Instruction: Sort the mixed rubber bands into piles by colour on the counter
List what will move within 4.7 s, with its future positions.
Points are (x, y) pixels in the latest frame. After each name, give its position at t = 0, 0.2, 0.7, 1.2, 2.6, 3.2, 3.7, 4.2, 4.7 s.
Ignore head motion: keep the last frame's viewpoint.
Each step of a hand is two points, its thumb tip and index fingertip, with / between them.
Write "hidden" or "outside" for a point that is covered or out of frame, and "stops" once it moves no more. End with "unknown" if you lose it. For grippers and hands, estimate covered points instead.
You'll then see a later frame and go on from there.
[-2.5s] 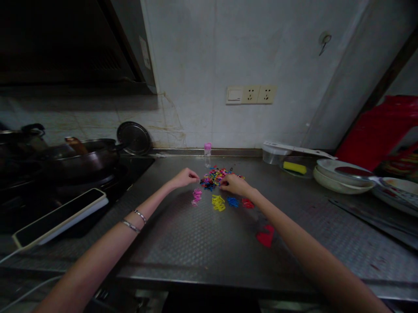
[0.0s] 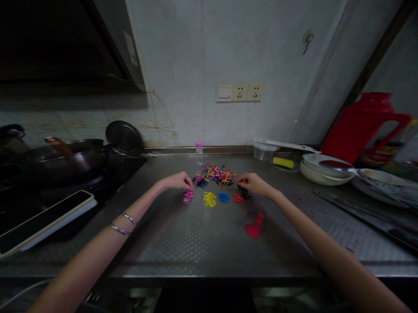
black rubber band: hidden hidden hidden (199, 184) (224, 188) (224, 188) (241, 184) hidden hidden
left hand: (190, 189)/(193, 191) (191, 189)/(194, 191) (193, 185)/(195, 187) (197, 184)/(200, 186) (223, 188)/(224, 190) (221, 188)/(223, 190) (239, 182)/(241, 181) (211, 176)/(213, 176) (198, 175)/(200, 175)
right hand: (240, 184)/(236, 184) (234, 184)/(230, 184) (231, 180)/(229, 181) (232, 180)/(229, 180) (247, 181)/(244, 181) (251, 181)/(248, 182) (253, 177)/(249, 178) (240, 182)/(234, 181) (234, 180)/(229, 180)

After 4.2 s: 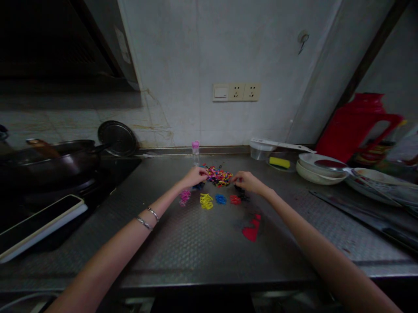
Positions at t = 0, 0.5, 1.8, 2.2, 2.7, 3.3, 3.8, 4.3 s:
blue rubber band: hidden hidden hidden hidden hidden (195, 185) (190, 175) (191, 176)
left hand: (208, 177)/(210, 177) (194, 177)/(197, 177) (196, 175)/(198, 176) (194, 176)/(197, 176) (194, 180)/(196, 180) (192, 187)/(195, 189) (187, 175)/(189, 177) (192, 175)/(192, 178)
right hand: (237, 183)/(232, 182) (231, 181)/(227, 181) (236, 182)/(232, 181) (237, 180)/(231, 179) (211, 188)/(204, 188) (206, 189)/(201, 188) (203, 184)/(196, 181) (198, 183)/(196, 173)

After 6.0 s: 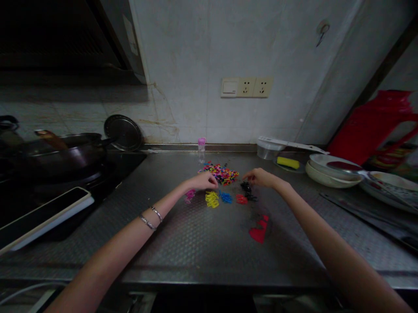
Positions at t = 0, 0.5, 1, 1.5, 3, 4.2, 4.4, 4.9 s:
black rubber band: hidden hidden hidden hidden hidden (221, 171) (238, 178) hidden
left hand: (216, 187)/(217, 190) (219, 192)/(222, 192) (220, 188)/(222, 190) (220, 181)/(222, 184) (209, 179)/(212, 179) (222, 171)/(222, 171) (238, 177)/(239, 178) (231, 170)/(232, 172)
right hand: (253, 181)/(242, 180) (237, 178)/(231, 178) (232, 182)/(227, 182) (232, 180)/(230, 182) (222, 181)/(219, 184) (244, 176)/(240, 177) (250, 173)/(247, 175) (255, 174)/(251, 173)

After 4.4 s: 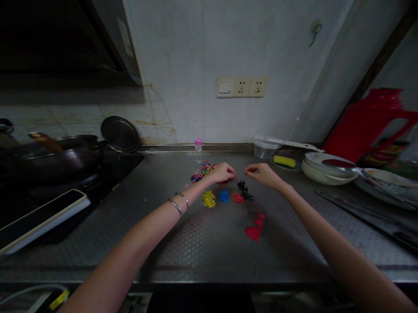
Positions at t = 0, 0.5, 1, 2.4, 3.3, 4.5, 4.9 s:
left hand: (235, 176)/(236, 178) (228, 170)/(229, 172) (197, 168)/(198, 170) (202, 186)/(205, 186) (206, 180)/(207, 181) (202, 180)/(203, 182) (200, 187)/(202, 187)
right hand: (247, 173)/(244, 174) (252, 173)/(248, 173) (237, 173)/(231, 172) (215, 191)/(207, 193) (229, 185)/(223, 186) (228, 179)/(227, 181) (232, 176)/(230, 176)

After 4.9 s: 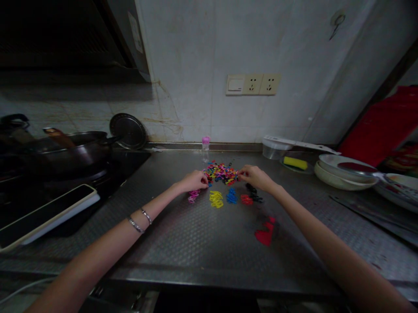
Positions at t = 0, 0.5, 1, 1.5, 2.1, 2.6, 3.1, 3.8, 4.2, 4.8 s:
black rubber band: (240, 175) (254, 182) hidden hidden hidden hidden hidden hidden hidden hidden
red rubber band: hidden hidden hidden hidden hidden hidden (200, 174) (243, 195) hidden hidden
left hand: (207, 186)/(208, 186) (218, 183)/(219, 184) (219, 178)/(221, 180) (202, 176)/(203, 178) (197, 181)/(199, 181) (198, 176)/(199, 177) (200, 174)/(202, 174) (240, 194)/(243, 195) (220, 177)/(222, 180) (213, 177)/(215, 179)
right hand: (240, 176)/(238, 176) (257, 183)/(253, 183) (243, 180)/(239, 180) (210, 185)/(211, 184) (219, 179)/(218, 180) (233, 187)/(230, 187) (233, 182)/(229, 183) (251, 180)/(247, 181) (247, 180)/(241, 180) (244, 177)/(238, 177)

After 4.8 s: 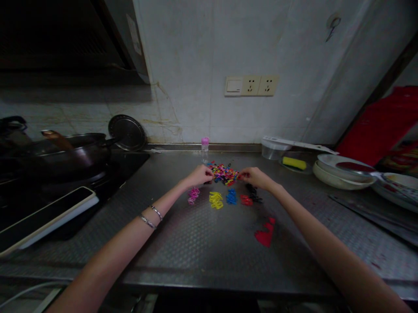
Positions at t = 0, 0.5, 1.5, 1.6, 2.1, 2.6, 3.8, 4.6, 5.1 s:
red rubber band: hidden hidden hidden hidden (237, 182) (246, 191) hidden hidden hidden
left hand: (212, 178)/(215, 180) (227, 186)/(228, 186) (232, 185)/(234, 186) (225, 181)/(227, 182) (205, 179)/(207, 179) (206, 181)/(208, 181) unknown
right hand: (243, 178)/(238, 178) (250, 187)/(243, 185) (236, 184)/(232, 184) (234, 184)/(231, 184) (239, 184)/(237, 186) (250, 191)/(246, 194) (249, 178)/(244, 178) (244, 174)/(239, 173) (253, 175)/(247, 174)

